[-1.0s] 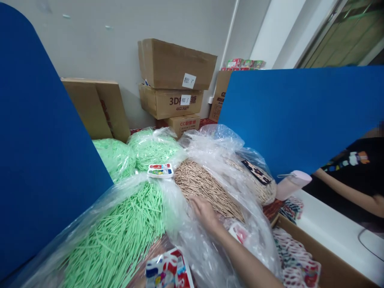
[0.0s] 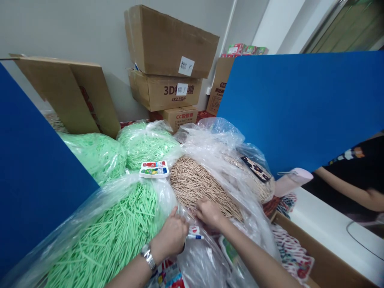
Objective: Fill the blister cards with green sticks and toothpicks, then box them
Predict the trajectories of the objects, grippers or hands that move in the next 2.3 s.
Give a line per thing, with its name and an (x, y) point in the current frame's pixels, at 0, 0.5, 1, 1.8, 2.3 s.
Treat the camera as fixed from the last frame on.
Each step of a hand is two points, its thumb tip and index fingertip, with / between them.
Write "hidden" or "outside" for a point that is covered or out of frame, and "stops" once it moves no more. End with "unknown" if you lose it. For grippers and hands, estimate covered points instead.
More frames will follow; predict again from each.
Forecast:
left hand: (182, 235)/(185, 234) (182, 239)/(184, 235) (182, 241)/(183, 237) (180, 244)/(182, 239) (176, 242)/(182, 239)
right hand: (197, 207)/(198, 205) (177, 198)/(173, 192) (176, 201)/(172, 194) (191, 214)/(185, 209) (195, 219)/(186, 212)

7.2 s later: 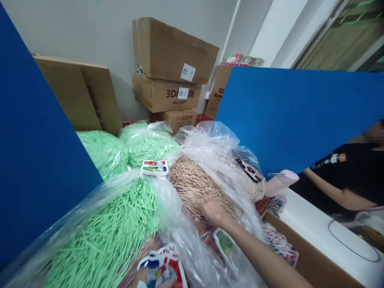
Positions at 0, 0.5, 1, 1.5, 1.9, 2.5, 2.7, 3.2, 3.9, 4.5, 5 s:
printed twin-bottle blister card: hidden (181, 202) (160, 231) (165, 245) (175, 228) (171, 240) (171, 242) (178, 230) (179, 234) (170, 245) (163, 254)
bunch of brown toothpicks: hidden (207, 213) hidden hidden hidden hidden hidden (208, 227) (206, 217) (202, 229) (189, 218)
right hand: (202, 205)/(201, 206) (203, 205)/(200, 211) (200, 211)/(201, 207) (203, 209)/(200, 209) (206, 205)/(202, 207) (204, 226)/(204, 223) (202, 234)/(200, 229) (204, 219)/(205, 227) (201, 207)/(203, 215) (193, 231)/(189, 231) (184, 219)/(176, 229)

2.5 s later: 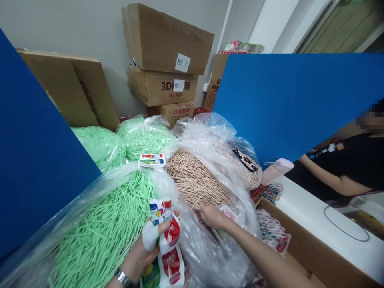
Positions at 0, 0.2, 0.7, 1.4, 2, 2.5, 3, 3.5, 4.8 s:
printed twin-bottle blister card: (165, 224) (165, 226) (171, 215) (172, 219) (164, 228) (158, 236) (155, 238) (158, 235) (120, 229)
bunch of brown toothpicks: hidden hidden (202, 213) (198, 203) (193, 213) (179, 203) (171, 202) (171, 219) hidden
left hand: (172, 221)/(174, 212) (172, 222)/(176, 215) (178, 212)/(182, 199) (178, 215)/(182, 199) unknown
right hand: (199, 213)/(199, 211) (197, 220)/(196, 216) (198, 206)/(199, 213) (194, 194)/(195, 201) (185, 215)/(181, 215) (174, 204)/(167, 213) (167, 202)/(160, 211) (165, 219)/(159, 219) (115, 224)/(133, 218)

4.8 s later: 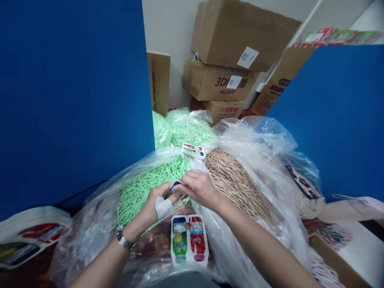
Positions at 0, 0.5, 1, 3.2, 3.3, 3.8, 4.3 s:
printed twin-bottle blister card: (175, 192) (151, 183) (148, 185) (122, 184) (120, 184) (122, 187) (154, 179)
bunch of green sticks: hidden hidden hidden hidden hidden (147, 185) (177, 179)
left hand: (179, 193)/(176, 199) (151, 190)/(143, 196) (148, 192)/(140, 199) (123, 192)/(117, 201) (123, 192)/(117, 201) (123, 195)/(119, 204) (156, 186)/(151, 194)
right hand: (175, 186)/(184, 188) (164, 211)/(164, 211) (147, 224)/(149, 222) (156, 189)/(151, 191) (156, 187)/(152, 188) (151, 187)/(147, 189) (174, 179)/(167, 184)

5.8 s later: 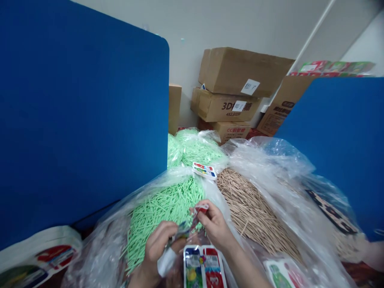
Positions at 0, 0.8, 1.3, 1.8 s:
printed twin-bottle blister card: (187, 227) (165, 235) (109, 218) (106, 220)
left hand: (182, 238)/(186, 234) (159, 231)/(155, 232) (110, 211)/(105, 211) (108, 217)/(80, 214)
right hand: (199, 210)/(196, 208) (180, 221)/(179, 215) (209, 258)/(205, 247) (209, 241)/(208, 241)

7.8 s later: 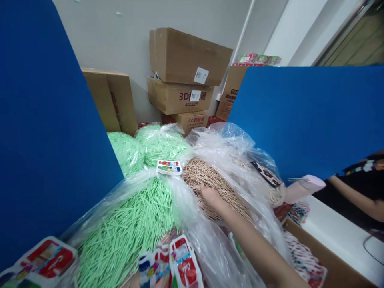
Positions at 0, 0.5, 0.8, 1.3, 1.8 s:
printed twin-bottle blister card: hidden (174, 249) (177, 246) (164, 249) (162, 248)
bunch of brown toothpicks: (203, 190) (207, 191) (195, 218) (192, 214) (186, 226)
right hand: (199, 194)/(201, 190) (206, 186)/(199, 188) (188, 222)/(185, 226) (187, 215)/(180, 220) (178, 227)/(174, 230)

